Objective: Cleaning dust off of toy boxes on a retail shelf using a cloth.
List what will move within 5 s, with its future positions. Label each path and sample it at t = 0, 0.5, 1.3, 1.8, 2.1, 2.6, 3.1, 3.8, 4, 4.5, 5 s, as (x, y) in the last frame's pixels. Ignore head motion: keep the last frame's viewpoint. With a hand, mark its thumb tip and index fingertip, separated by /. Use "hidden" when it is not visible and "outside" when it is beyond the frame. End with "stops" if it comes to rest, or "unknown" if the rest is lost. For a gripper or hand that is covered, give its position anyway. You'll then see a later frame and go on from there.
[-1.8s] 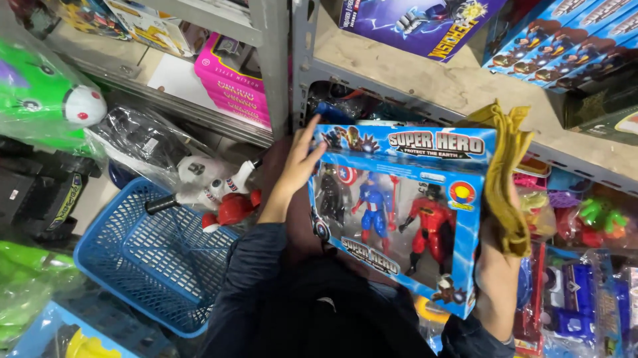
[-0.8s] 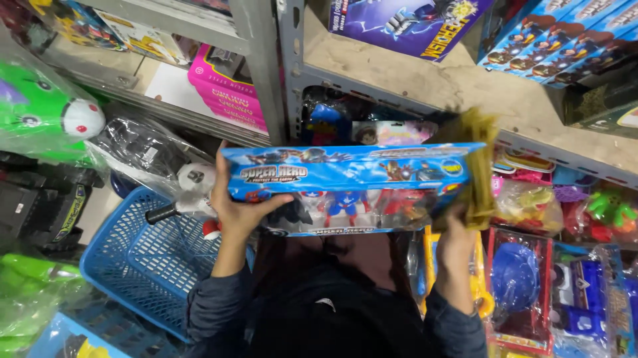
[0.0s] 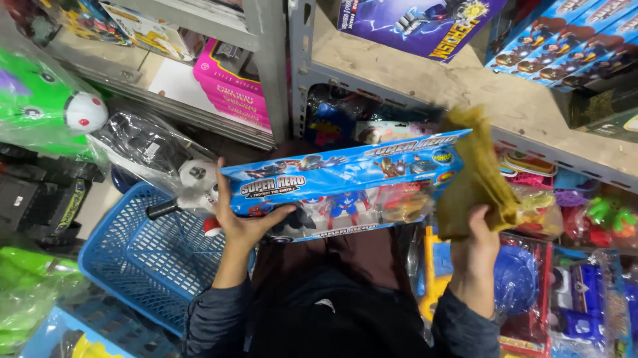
blue Super Hero toy box: (339, 189) (347, 192) (346, 193) (347, 189) (352, 189) (350, 188) (332, 190) (330, 196) (364, 190) (363, 188) (335, 192)
yellow cleaning cloth: (477, 177) (483, 174) (452, 221) (472, 178) (461, 178) (519, 187) (392, 181) (410, 174) (291, 209) (297, 206) (341, 190)
left hand: (291, 205)/(217, 158) (298, 209)/(226, 161) (299, 210)/(228, 163) (301, 211)/(228, 162) (303, 213)/(228, 165) (301, 208)/(226, 158) (302, 218)/(228, 170) (215, 210)/(235, 193) (230, 211)/(241, 195) (236, 218)/(244, 202) (221, 219)/(233, 197)
right hand: (477, 202)/(473, 184) (479, 205)/(472, 190) (454, 209)/(445, 203) (460, 204)/(469, 187) (413, 202)/(426, 161) (514, 203)/(536, 184) (359, 213)/(363, 183) (362, 202)/(369, 167) (270, 250)/(254, 215) (284, 252)/(260, 212) (310, 225)/(303, 193)

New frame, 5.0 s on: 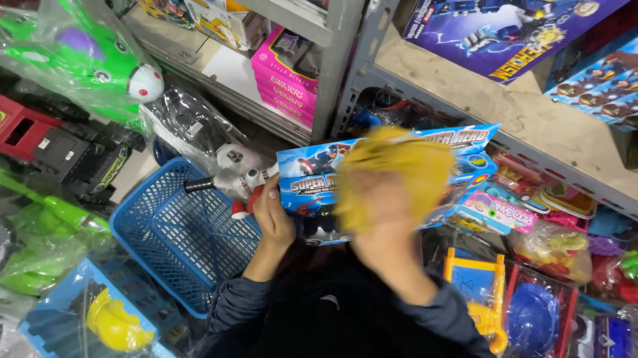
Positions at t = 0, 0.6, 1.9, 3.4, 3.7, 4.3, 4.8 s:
blue Super Hero toy box: (384, 184) (382, 182) (378, 188) (455, 174) (416, 185) (413, 206) (418, 208)
yellow cleaning cloth: (395, 181) (406, 179) (507, 177) (625, 137) (551, 161) (569, 172) (581, 182)
left hand: (270, 192)/(282, 174) (266, 188)/(277, 170) (308, 232)/(290, 206) (419, 197)/(395, 167) (407, 207)/(390, 169) (374, 226)/(355, 193) (380, 232)/(358, 203)
right hand: (356, 212)/(356, 178) (372, 196)/(376, 171) (475, 199)/(481, 170) (525, 170)/(547, 134) (483, 196)/(493, 166) (478, 206)/(500, 179) (492, 212)/(512, 182)

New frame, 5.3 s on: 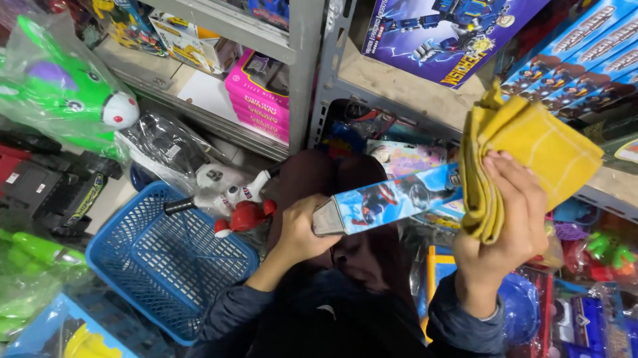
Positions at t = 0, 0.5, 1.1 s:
blue Super Hero toy box: (399, 199) (441, 234) (422, 211)
yellow cleaning cloth: (523, 159) (581, 200) (535, 202)
left hand: (345, 228)/(329, 202) (318, 248)/(317, 210) (324, 236)/(294, 192)
right hand: (481, 187)/(486, 167) (570, 236)/(607, 247) (550, 224)/(574, 219)

